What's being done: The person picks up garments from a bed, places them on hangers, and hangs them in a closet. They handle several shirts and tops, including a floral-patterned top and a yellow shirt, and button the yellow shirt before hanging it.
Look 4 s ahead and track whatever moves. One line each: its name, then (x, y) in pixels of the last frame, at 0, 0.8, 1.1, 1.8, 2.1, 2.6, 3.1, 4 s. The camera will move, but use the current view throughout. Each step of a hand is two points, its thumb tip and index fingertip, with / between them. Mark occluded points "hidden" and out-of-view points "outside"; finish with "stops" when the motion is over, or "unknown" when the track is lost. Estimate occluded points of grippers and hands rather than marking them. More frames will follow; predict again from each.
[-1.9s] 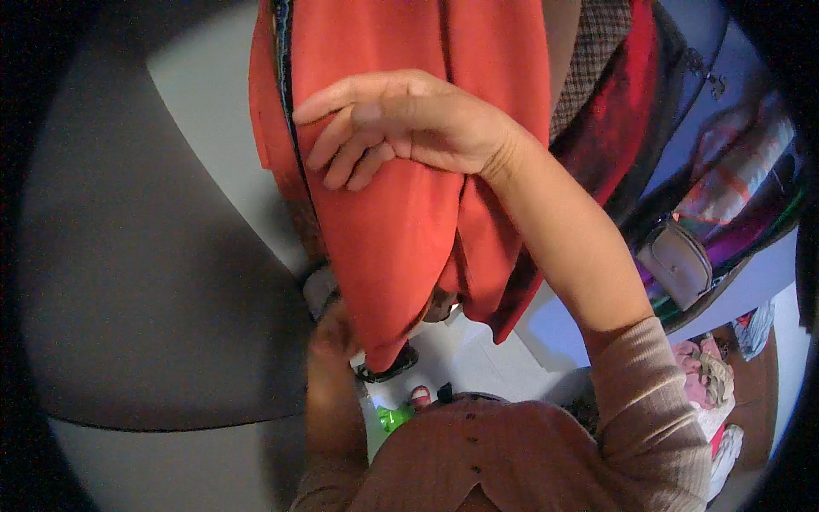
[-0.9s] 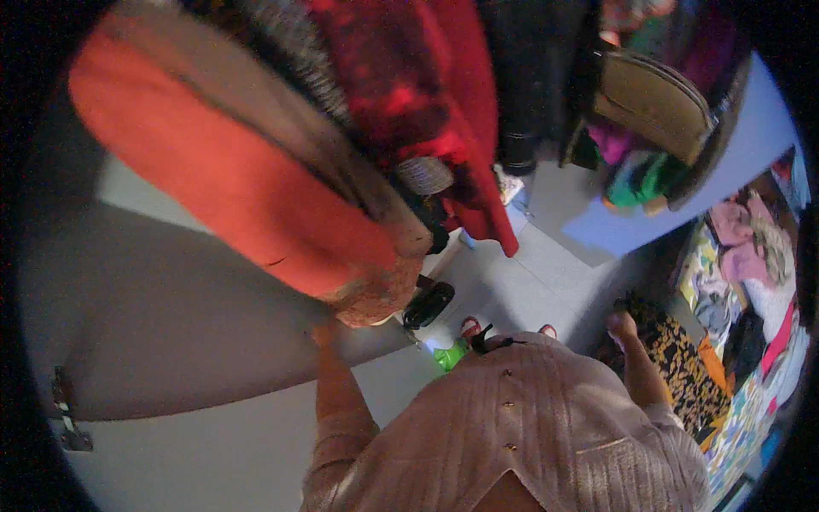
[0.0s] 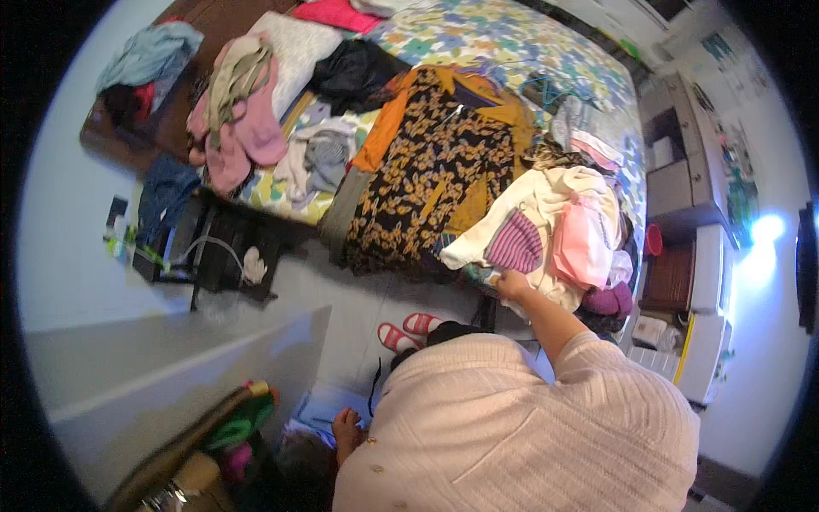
black floral hoodie with mustard hood: (429, 173) (429, 173) (429, 173) (440, 163) (447, 157) (424, 158) (363, 163) (180, 209)
purple hanger: hidden (484, 77) (484, 77) (485, 81) (491, 74) (453, 86) (319, 73) hidden
left hand: (353, 411)/(350, 407) (365, 311)/(362, 309) (385, 278)/(380, 277) (385, 270)/(380, 272) (403, 237)/(398, 235) (449, 125)/(449, 122) (383, 14)/(399, 44) unknown
right hand: (497, 282)/(496, 283) (508, 211)/(508, 216) (510, 149)/(511, 154) (505, 116)/(511, 114) (504, 113)/(504, 118) (489, 143)/(491, 139) (488, 141)/(485, 95) (382, 181)/(377, 175)

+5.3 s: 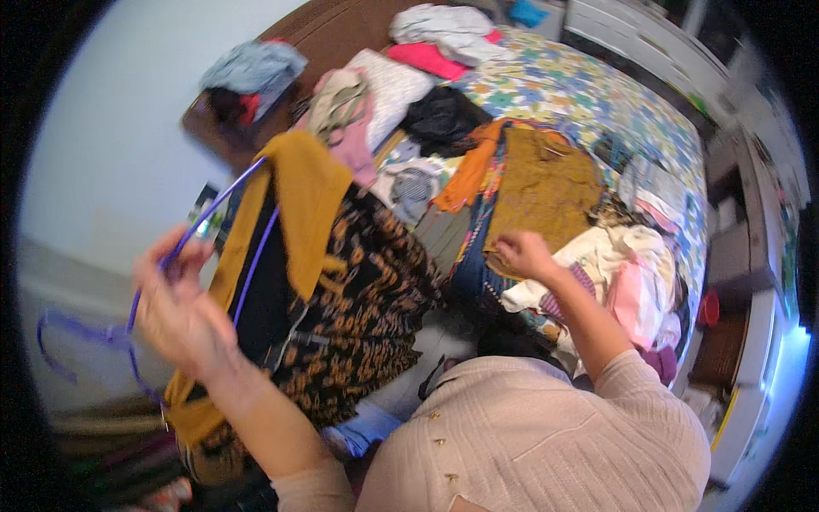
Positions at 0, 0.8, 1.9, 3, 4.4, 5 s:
black floral hoodie with mustard hood: (333, 301) (289, 355) (280, 380) (265, 394) (283, 387) (252, 371)
purple hanger: (173, 301) (156, 373) (149, 398) (125, 419) (98, 407) hidden
left hand: (137, 265)/(169, 236) (131, 316)/(147, 277) (117, 352)/(150, 332) (95, 378)/(119, 348) (75, 340)/(90, 305) unknown
right hand: (497, 247)/(498, 243) (240, 205)/(248, 159) (255, 230)/(248, 220) (189, 235)/(205, 253) (171, 351)/(177, 334) (188, 225)/(196, 232)

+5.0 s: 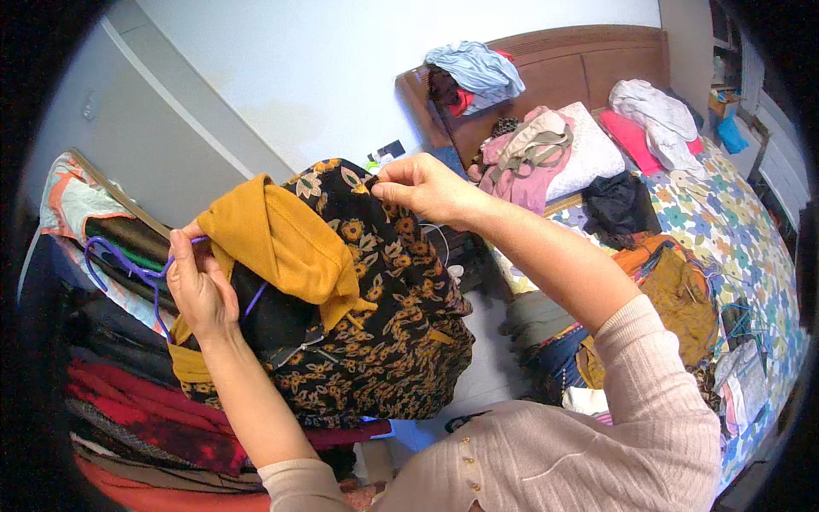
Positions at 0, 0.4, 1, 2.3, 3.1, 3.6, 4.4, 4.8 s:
black floral hoodie with mustard hood: (358, 314) (345, 305) (369, 294) (339, 320) (330, 317) (324, 310) stops
purple hanger: (173, 275) (160, 302) (164, 304) hidden (298, 99) (313, 112) (329, 128) (312, 162)
left hand: (172, 235)/(199, 223) (156, 262)/(184, 247) (161, 267)/(185, 254) (158, 357)/(135, 358) (186, 323)/(201, 315) (176, 320)/(216, 278) (212, 327)/(219, 315) (178, 324)/(178, 319)
right hand: (375, 192)/(378, 199) (363, 164)/(361, 179) (361, 141)/(355, 167) (313, 42)/(306, 34) (423, 60)/(407, 50) (411, 75)/(393, 67) (423, 90)/(405, 83) (427, 100)/(405, 86)

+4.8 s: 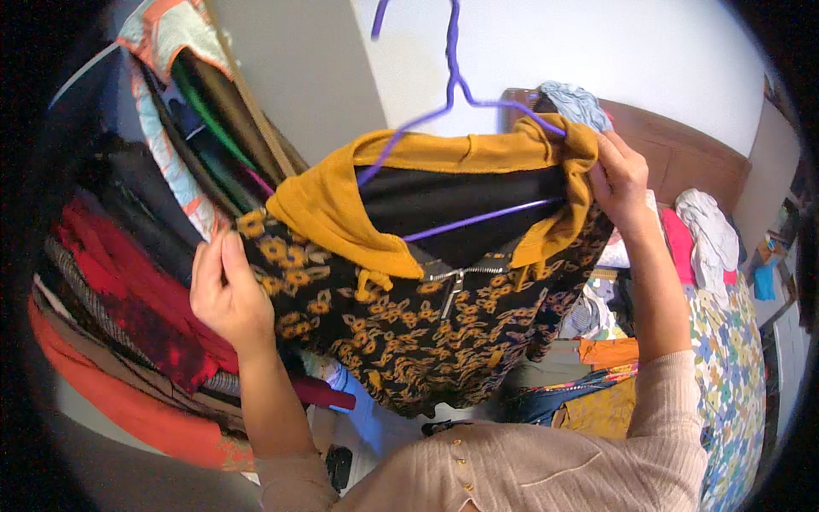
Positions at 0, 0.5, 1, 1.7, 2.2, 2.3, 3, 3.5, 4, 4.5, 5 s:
black floral hoodie with mustard hood: (429, 301) (421, 289) (398, 264) (391, 275) (404, 287) (392, 300) (341, 329) (302, 333) (256, 301) (258, 293) (237, 319)
purple hanger: (458, 141) (422, 90) (367, 59) (331, 90) (323, 68) (324, 66) (202, 169) (97, 214) (49, 274) hidden hidden
coral coat: (115, 410) (115, 410) (115, 410) (115, 410) (115, 410) (115, 410) (115, 410) (66, 421) hidden hidden hidden
taupe garment: (128, 381) (128, 381) (128, 381) (128, 381) (128, 381) (128, 381) (128, 381) (63, 395) (98, 474) (134, 503) (128, 452)
left hand: (232, 239)/(233, 231) (252, 201)/(232, 156) (193, 211)/(185, 201) (344, 247)/(370, 254) (265, 330)/(276, 315) (174, 345)/(183, 335) (106, 280)/(101, 276) (85, 330)/(91, 310) (95, 395)/(98, 353) (140, 430)/(131, 378) (145, 413)/(135, 370)
right hand: (591, 151)/(583, 129) (574, 112)/(570, 93) (538, 61)/(545, 57) (502, 86)/(498, 72) (527, 54)/(509, 31) (525, 61)/(500, 35) (263, 127)/(246, 111) (103, 149)/(111, 115) unknown

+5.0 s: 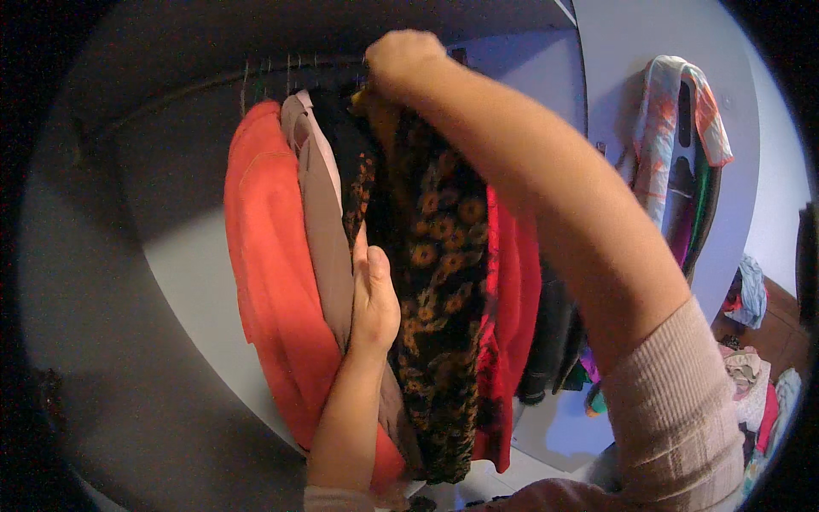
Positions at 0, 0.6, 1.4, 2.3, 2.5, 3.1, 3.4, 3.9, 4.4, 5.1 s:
black floral hoodie with mustard hood: (435, 269) (393, 324) (402, 283) (402, 305) (402, 305) (402, 305) (402, 305) hidden hidden hidden
coral coat: (275, 275) (252, 285) (151, 406) (219, 319) (267, 319) (267, 319) (267, 319) hidden hidden hidden
taupe garment: (326, 243) (307, 246) (148, 366) (262, 293) (256, 300) (256, 300) (256, 300) hidden hidden hidden
left hand: (370, 242)/(360, 218) (348, 302)/(339, 300) (293, 356)/(283, 354) (436, 414)/(433, 394) (472, 420)/(482, 402) (372, 404)/(352, 386) (389, 457)/(381, 463) (460, 426)/(459, 425) (483, 430)/(479, 431) (550, 469)/(545, 469)
right hand: (387, 72)/(386, 64) (366, 276)/(371, 270) (331, 307)/(323, 296) (407, 447)/(402, 434) (512, 503)/(514, 499) outside outside outside outside outside

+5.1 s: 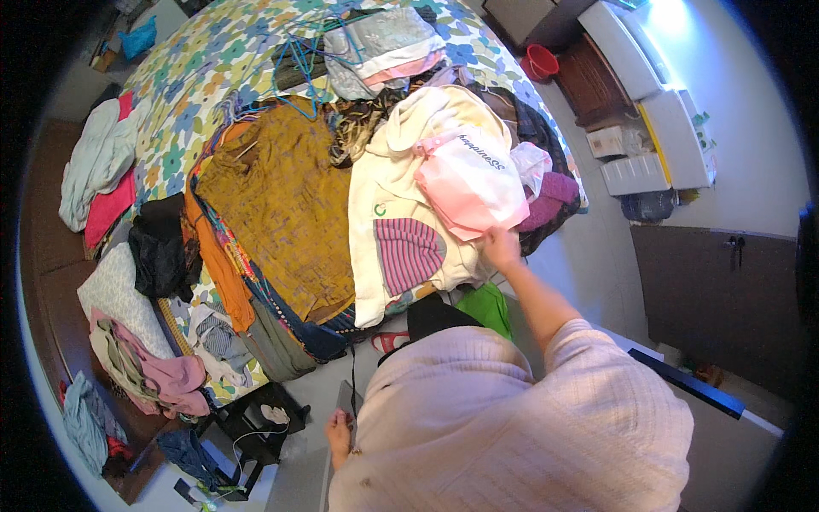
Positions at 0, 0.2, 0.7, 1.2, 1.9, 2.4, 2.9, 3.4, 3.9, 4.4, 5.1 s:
pink and gray striped beanie: (408, 253) (408, 253) (403, 256) (466, 137) (512, 158) stops
left hand: (342, 410)/(345, 409) (334, 386)/(334, 383) (346, 405)/(345, 402) (331, 368)/(329, 364) (317, 315)/(312, 308) (74, 334)/(76, 316) (215, 302)/(208, 273) (221, 311)/(223, 288) (170, 368)/(177, 346) (116, 504)/(120, 499) (291, 287)/(272, 272)
right hand: (487, 237)/(485, 238) (508, 224)/(507, 222) (422, 258)/(428, 242) (494, 166)/(490, 149) (530, 186)/(529, 186) (433, 207)/(432, 209) (426, 204)/(425, 204) (428, 207)/(426, 207) (431, 208)/(429, 208) (416, 206)/(414, 207) (310, 147)/(305, 134)

